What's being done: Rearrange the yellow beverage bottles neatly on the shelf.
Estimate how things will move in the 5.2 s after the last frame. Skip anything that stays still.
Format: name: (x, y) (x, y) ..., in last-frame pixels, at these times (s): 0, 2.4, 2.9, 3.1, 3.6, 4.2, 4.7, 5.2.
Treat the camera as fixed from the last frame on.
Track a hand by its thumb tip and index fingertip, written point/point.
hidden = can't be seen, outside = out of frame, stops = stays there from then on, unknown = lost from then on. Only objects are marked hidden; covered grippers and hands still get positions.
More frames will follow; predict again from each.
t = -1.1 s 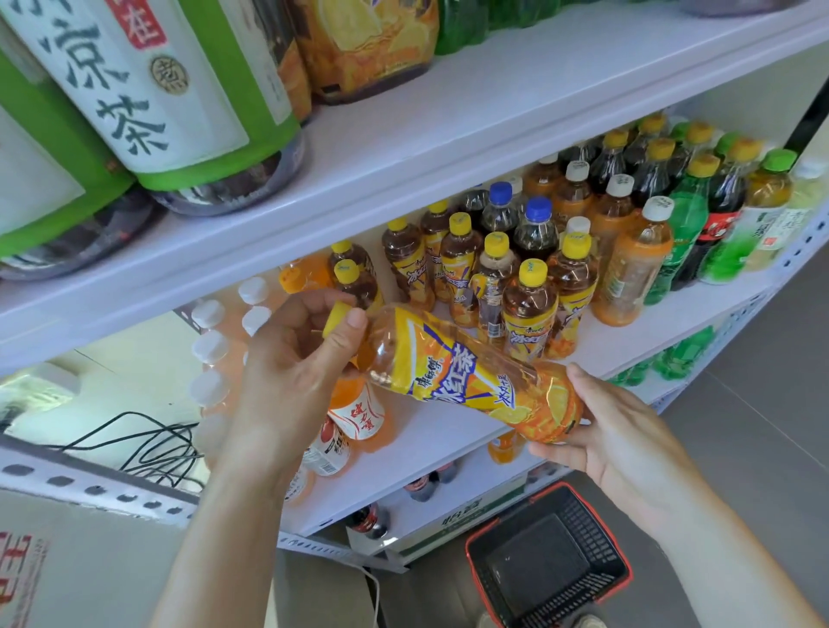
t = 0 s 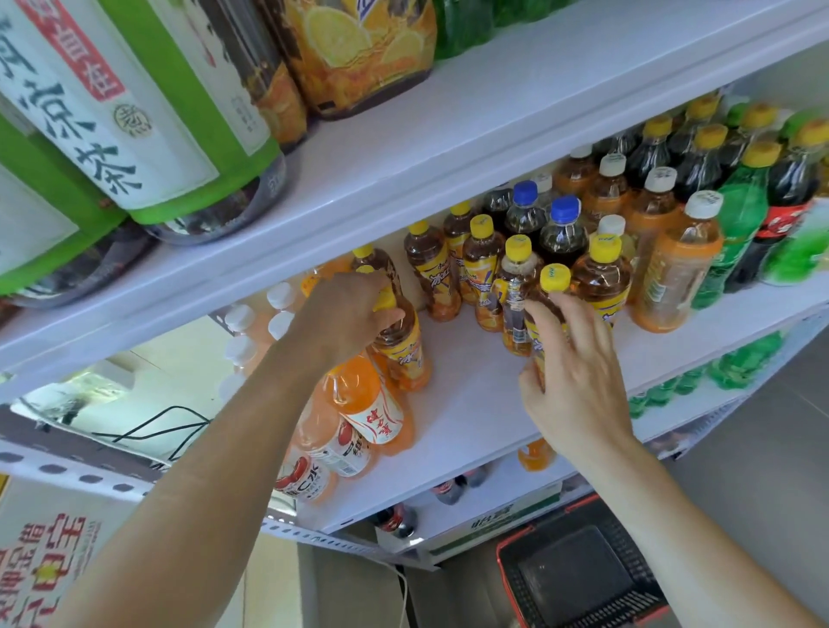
yellow-capped iced tea bottle: (433, 271) (628, 444) (684, 419) (701, 415) (706, 422) (701, 422) (673, 417) (619, 423)
left hand: (398, 305)/(380, 292) (450, 363)/(452, 411) (498, 379)/(501, 366) (518, 356)/(521, 360) (511, 345)/(533, 400) (538, 350)/(535, 371) (516, 323)/(513, 342) (540, 322)/(514, 327)
right hand: (537, 365)/(534, 307) (761, 443)/(686, 410) outside/(734, 410) outside/(742, 388) outside/(755, 413) (820, 386)/(712, 430) (774, 397)/(703, 418) (657, 416)/(623, 437)

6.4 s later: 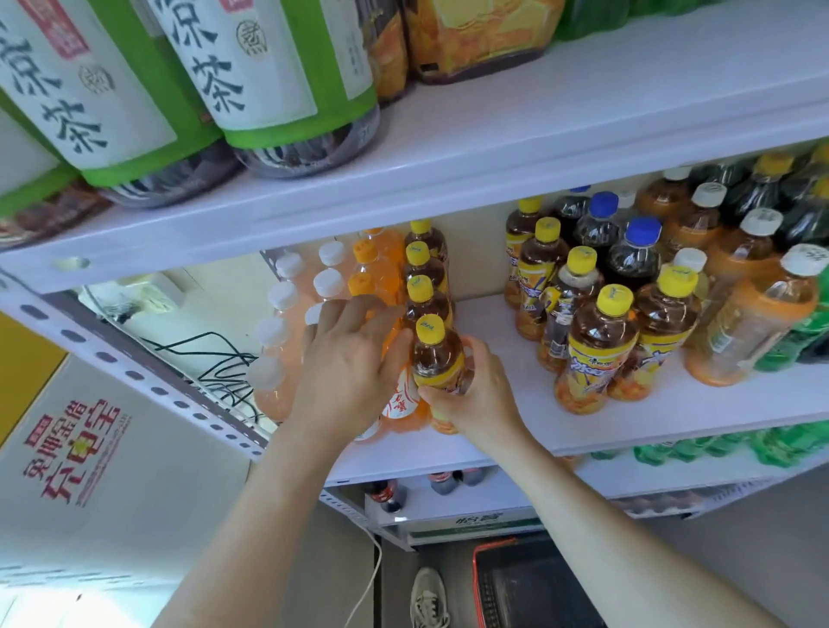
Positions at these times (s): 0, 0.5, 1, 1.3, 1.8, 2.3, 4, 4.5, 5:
yellow-capped iced tea bottle: (596, 351) (596, 351) (607, 358) (578, 400) (649, 450) (664, 473) (668, 456) (644, 443) (619, 419)
left hand: (407, 332)/(395, 312) (442, 358)/(438, 321) (618, 335)/(622, 304) (570, 338)/(559, 344) (495, 341)/(510, 362) (483, 340)/(513, 384) (545, 311)/(545, 310) (515, 310)/(529, 334) (499, 288)/(516, 293)
right hand: (415, 391)/(448, 342) (491, 398)/(489, 360) (617, 438)/(637, 395) (652, 450)/(652, 417) outside/(738, 465) outside/(798, 439) unknown

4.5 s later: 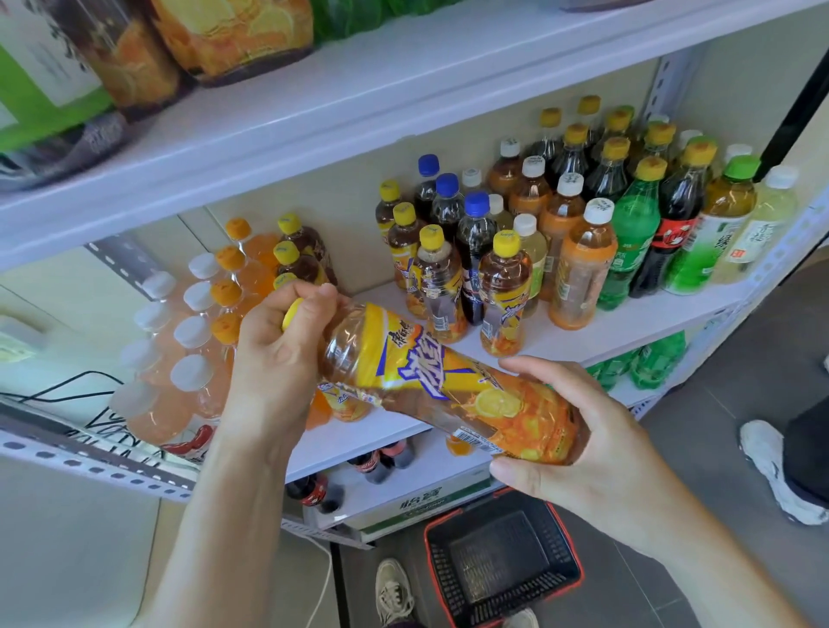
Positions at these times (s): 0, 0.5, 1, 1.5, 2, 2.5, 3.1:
yellow-capped iced tea bottle: (438, 379) (423, 364) (424, 357) (376, 283) (356, 259) (344, 240) (344, 240)
yellow-capped iced tea bottle: (405, 247) (405, 247) (405, 247) (405, 247) (405, 247) (405, 247) (392, 274)
left hand: (330, 287)/(343, 306) (318, 269)/(340, 273) (350, 274)/(352, 291) (362, 253)/(352, 239) (344, 224)/(332, 214) (386, 202)/(397, 163) (397, 259)/(389, 246)

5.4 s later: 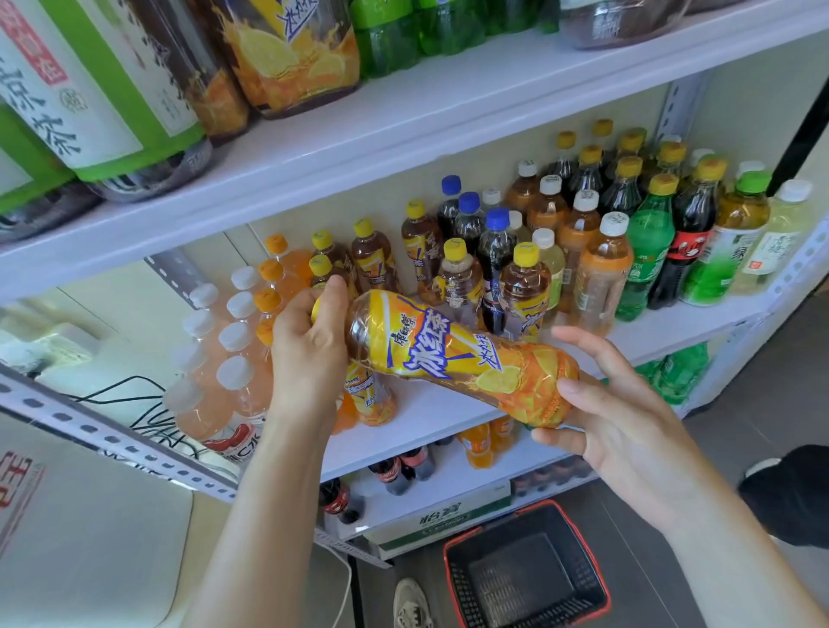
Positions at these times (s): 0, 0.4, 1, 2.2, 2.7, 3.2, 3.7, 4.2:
yellow-capped iced tea bottle: (453, 355) (469, 370) (454, 353) (390, 282) (383, 294) stops
yellow-capped iced tea bottle: (459, 281) (459, 281) (459, 281) (459, 281) (451, 297) (455, 304) (490, 362) (500, 379)
left hand: (339, 272)/(354, 306) (356, 284)/(370, 311) (365, 254)/(372, 291) (378, 236)/(354, 243) (380, 253)/(355, 255) (402, 267)/(394, 246) (524, 404)/(487, 350) (540, 418)/(498, 360)

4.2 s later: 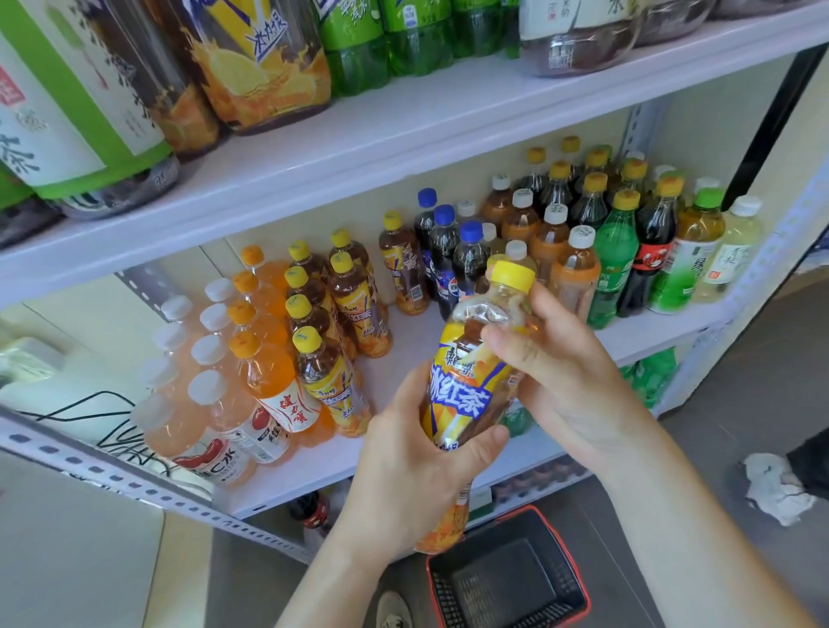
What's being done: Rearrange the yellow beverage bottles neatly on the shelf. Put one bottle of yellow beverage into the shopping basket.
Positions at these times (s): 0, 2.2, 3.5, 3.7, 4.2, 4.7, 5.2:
yellow-capped iced tea bottle: (469, 391) outside (522, 579) (514, 574) stops
yellow-capped iced tea bottle: (403, 264) (403, 264) (403, 264) (403, 264) (403, 264) (403, 264) (414, 278)
left hand: (507, 428)/(469, 371) (492, 566)/(506, 600) (508, 609)/(501, 595) (483, 612)/(487, 586) (450, 548)/(469, 547) (405, 348)/(420, 328) (416, 256)/(403, 200)
right hand: (480, 335)/(471, 286) (720, 538)/(692, 587) outside/(560, 623) outside/(562, 614) (577, 565)/(565, 557) (504, 411)/(496, 384) (484, 320)/(492, 256)

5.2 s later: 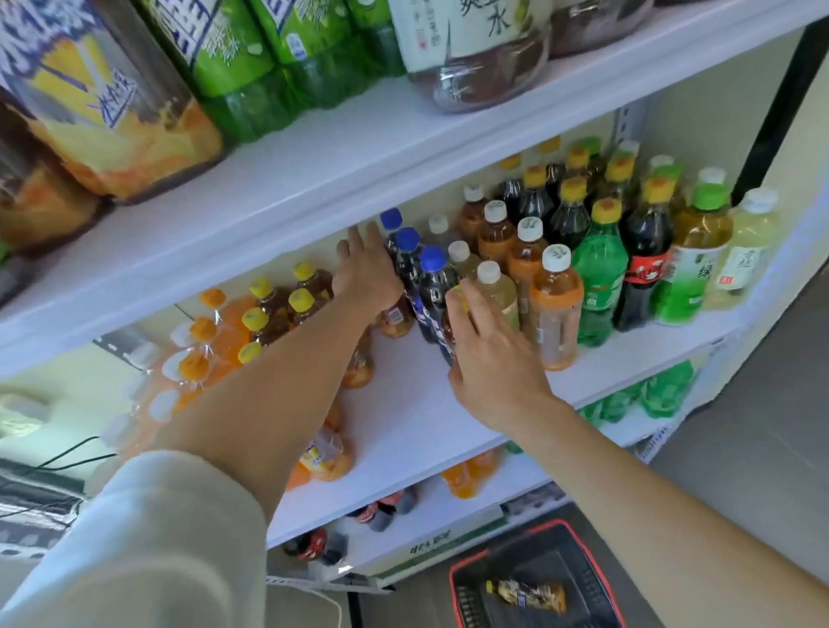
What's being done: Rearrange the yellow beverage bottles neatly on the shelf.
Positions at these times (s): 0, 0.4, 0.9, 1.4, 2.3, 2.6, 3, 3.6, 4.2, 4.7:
yellow-capped iced tea bottle: (390, 304) (388, 313) (421, 442) (450, 450) (430, 476) (433, 462) (404, 469) (414, 477) (427, 471) (418, 441)
left hand: (384, 284)/(367, 224) (389, 296)/(374, 283) (313, 344)/(331, 357) (272, 407)/(323, 389) (260, 439)/(293, 397) (275, 423)/(296, 400) (257, 396)/(279, 388) (316, 425)/(269, 393) (361, 421)/(287, 363) (311, 380)/(315, 358)
right hand: (449, 362)/(453, 289) (466, 348)/(457, 288) (488, 453)/(453, 428) (577, 446)/(523, 457) (572, 483)/(510, 526) (559, 458)/(496, 532) (531, 545)/(485, 474) (535, 553)/(483, 468) (560, 534)/(477, 468) (507, 529)/(477, 440)

